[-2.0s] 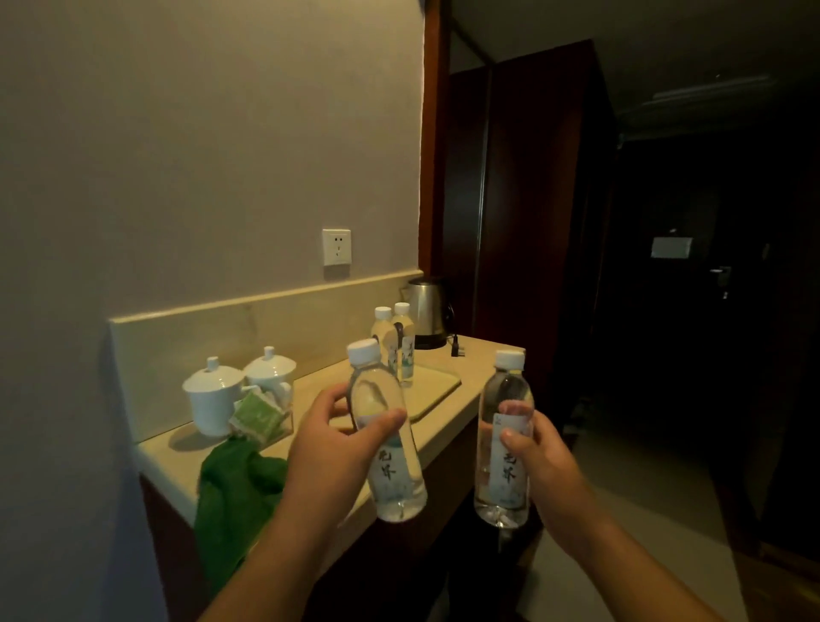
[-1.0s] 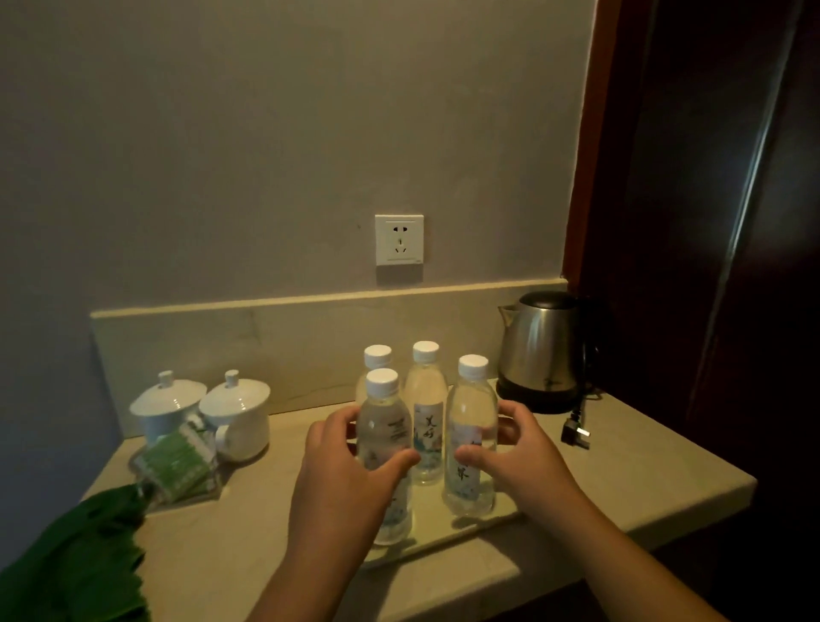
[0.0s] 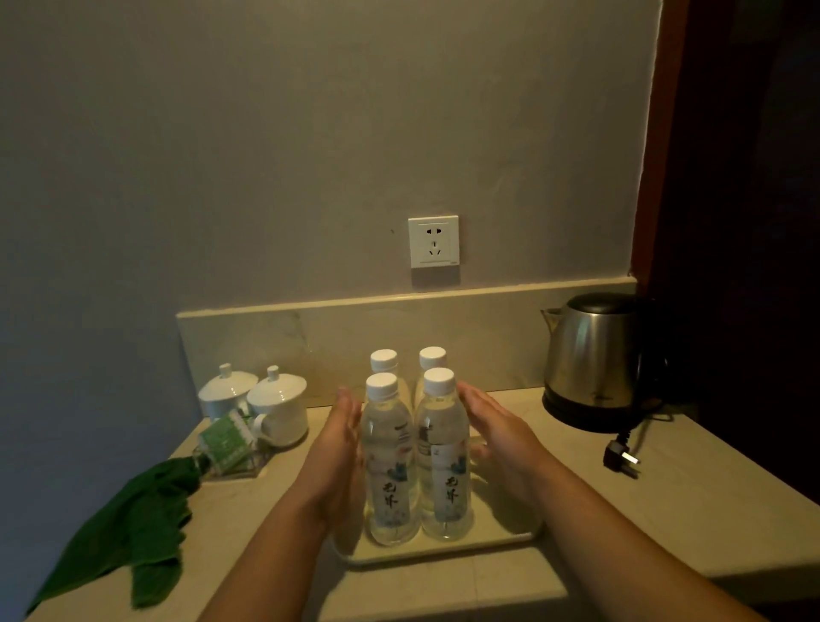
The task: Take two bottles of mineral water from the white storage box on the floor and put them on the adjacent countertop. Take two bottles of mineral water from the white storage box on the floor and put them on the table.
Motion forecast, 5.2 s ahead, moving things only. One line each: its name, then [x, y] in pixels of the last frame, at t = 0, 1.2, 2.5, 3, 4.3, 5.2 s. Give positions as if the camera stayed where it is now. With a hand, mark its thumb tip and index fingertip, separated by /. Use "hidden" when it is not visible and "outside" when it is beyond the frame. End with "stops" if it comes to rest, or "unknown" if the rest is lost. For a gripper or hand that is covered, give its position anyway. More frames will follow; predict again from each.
left hand: [349, 390]/[396, 403] [240, 427]/[279, 419] unknown
right hand: [469, 391]/[455, 382] [524, 395]/[523, 378] outside outside outside unknown

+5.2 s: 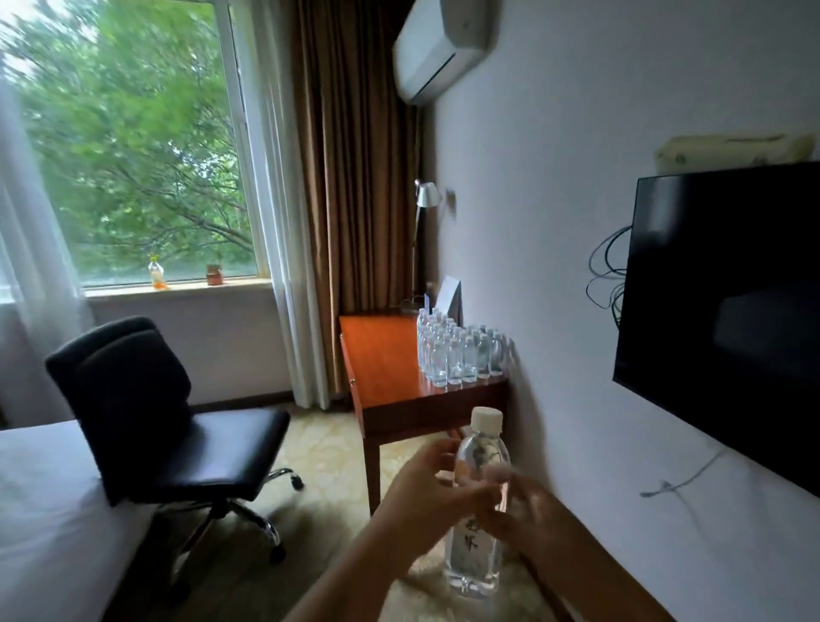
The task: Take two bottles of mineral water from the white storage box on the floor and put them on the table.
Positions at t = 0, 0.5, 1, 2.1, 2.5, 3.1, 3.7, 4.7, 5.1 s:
clear water bottle with white cap: [477, 507] [418, 371] [367, 345] [414, 335] [420, 345] stops
left hand: [496, 496]/[475, 453] [426, 356]/[420, 342] [371, 344]/[368, 328] [410, 325]/[416, 320] [414, 332]/[421, 330] [414, 323]/[424, 317] [426, 268]/[431, 266] [405, 319]/[414, 312] [411, 317]/[418, 316]
right hand: [465, 518]/[476, 473] [417, 325]/[419, 329] [362, 323]/[364, 316] [411, 314]/[413, 313] [418, 320]/[420, 322] [414, 317]/[422, 315] [450, 275]/[447, 276] [429, 346]/[443, 342] [431, 345]/[440, 342]

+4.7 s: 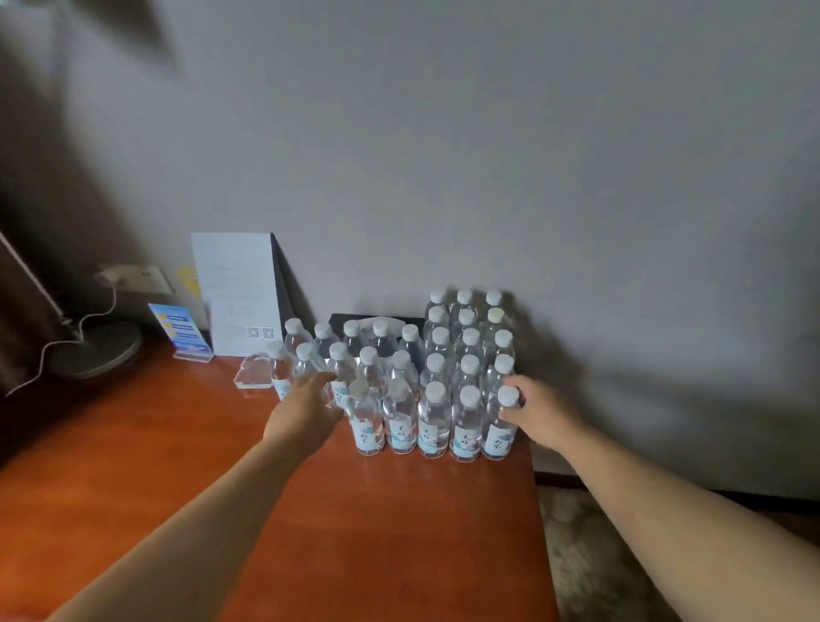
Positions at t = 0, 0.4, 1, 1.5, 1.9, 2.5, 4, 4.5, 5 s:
left hand: [343, 409]/[335, 372] [325, 387]/[335, 371] [286, 365]/[296, 336] [277, 353]/[292, 338] [282, 353]/[292, 339] [282, 356]/[288, 343] [285, 355]/[290, 339] [297, 310]/[298, 302] [438, 325]/[445, 321]
right hand: [500, 414]/[501, 383] [500, 410]/[503, 389] [320, 353]/[334, 342] [339, 350]/[339, 341] [367, 357]/[366, 350] [393, 363]/[396, 353] [434, 371]/[436, 367] [489, 315]/[492, 303] [498, 323]/[497, 309]

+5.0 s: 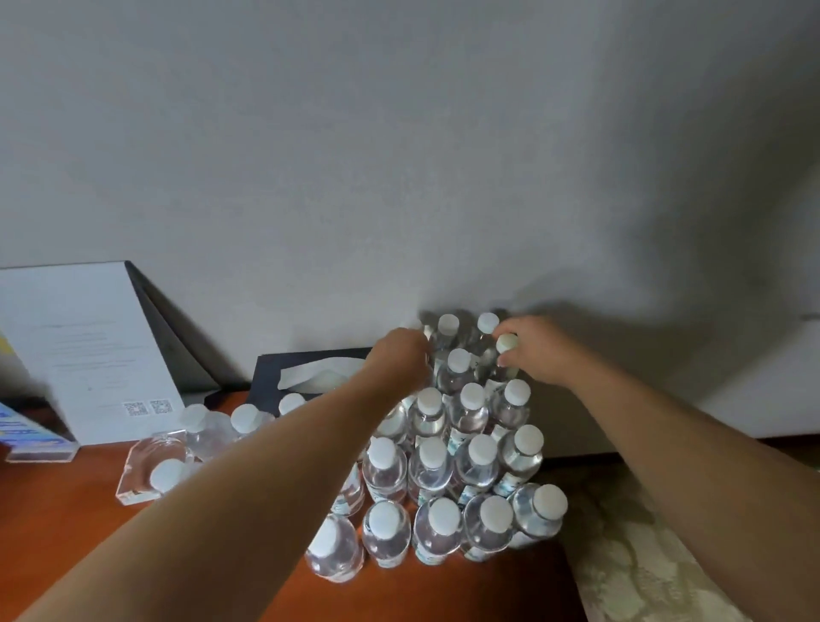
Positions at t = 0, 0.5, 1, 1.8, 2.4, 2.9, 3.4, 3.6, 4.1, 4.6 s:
clear water bottle with white cap: [423, 363] [394, 329] [74, 604] [224, 566] [224, 586] [227, 576] stops
clear water bottle with yellowish cap: [502, 359] [512, 312] [187, 546] [280, 559] [284, 571] [287, 561] stops
clear water bottle with white cap: [408, 342] [408, 342] [408, 342] [408, 342] [408, 342] [408, 342] [413, 359] [413, 357] [299, 312] outside
clear water bottle with white cap: [456, 372] [456, 372] [456, 372] [456, 372] [456, 372] [456, 372] [450, 373] [459, 371] [410, 337] [98, 501]
left hand: [418, 373]/[426, 363] [380, 281]/[390, 269] [79, 557]/[106, 522] [224, 543]/[236, 517] [214, 571]/[213, 568] [232, 565]/[218, 495] [418, 336]/[419, 299] [417, 346]/[415, 328] [291, 280]/[290, 248] outside/[9, 513]
right hand: [501, 363]/[494, 339] [508, 291]/[500, 259] [155, 514]/[174, 467] [263, 550]/[275, 526] [261, 568]/[260, 523] [337, 409]/[345, 392] [451, 379]/[446, 365] [463, 370]/[460, 363] [389, 306]/[404, 289] [59, 442]/[109, 390]

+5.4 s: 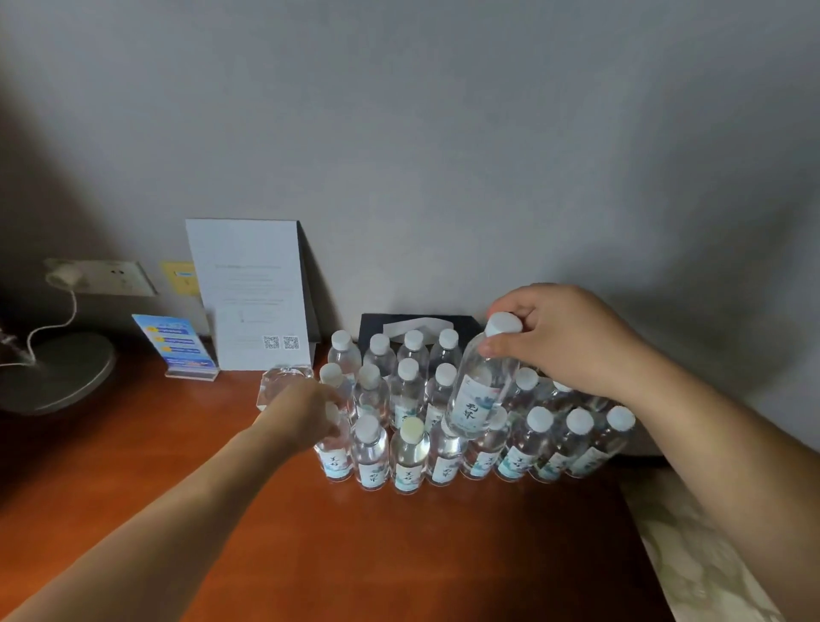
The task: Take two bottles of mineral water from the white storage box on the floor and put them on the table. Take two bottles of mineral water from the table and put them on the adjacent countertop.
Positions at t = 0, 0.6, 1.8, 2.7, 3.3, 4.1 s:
clear water bottle with white cap: [483, 376] [659, 476] [581, 530] [585, 506] outside hidden
clear water bottle with white cap: [557, 308] [557, 308] [557, 308] [576, 317] outside hidden
left hand: [339, 431]/[345, 404] [337, 443]/[341, 414] [588, 552]/[578, 484] [587, 511]/[579, 473] outside unknown
right hand: [474, 345]/[482, 330] [659, 451]/[663, 426] [580, 533]/[568, 508] [580, 303]/[578, 291] outside unknown

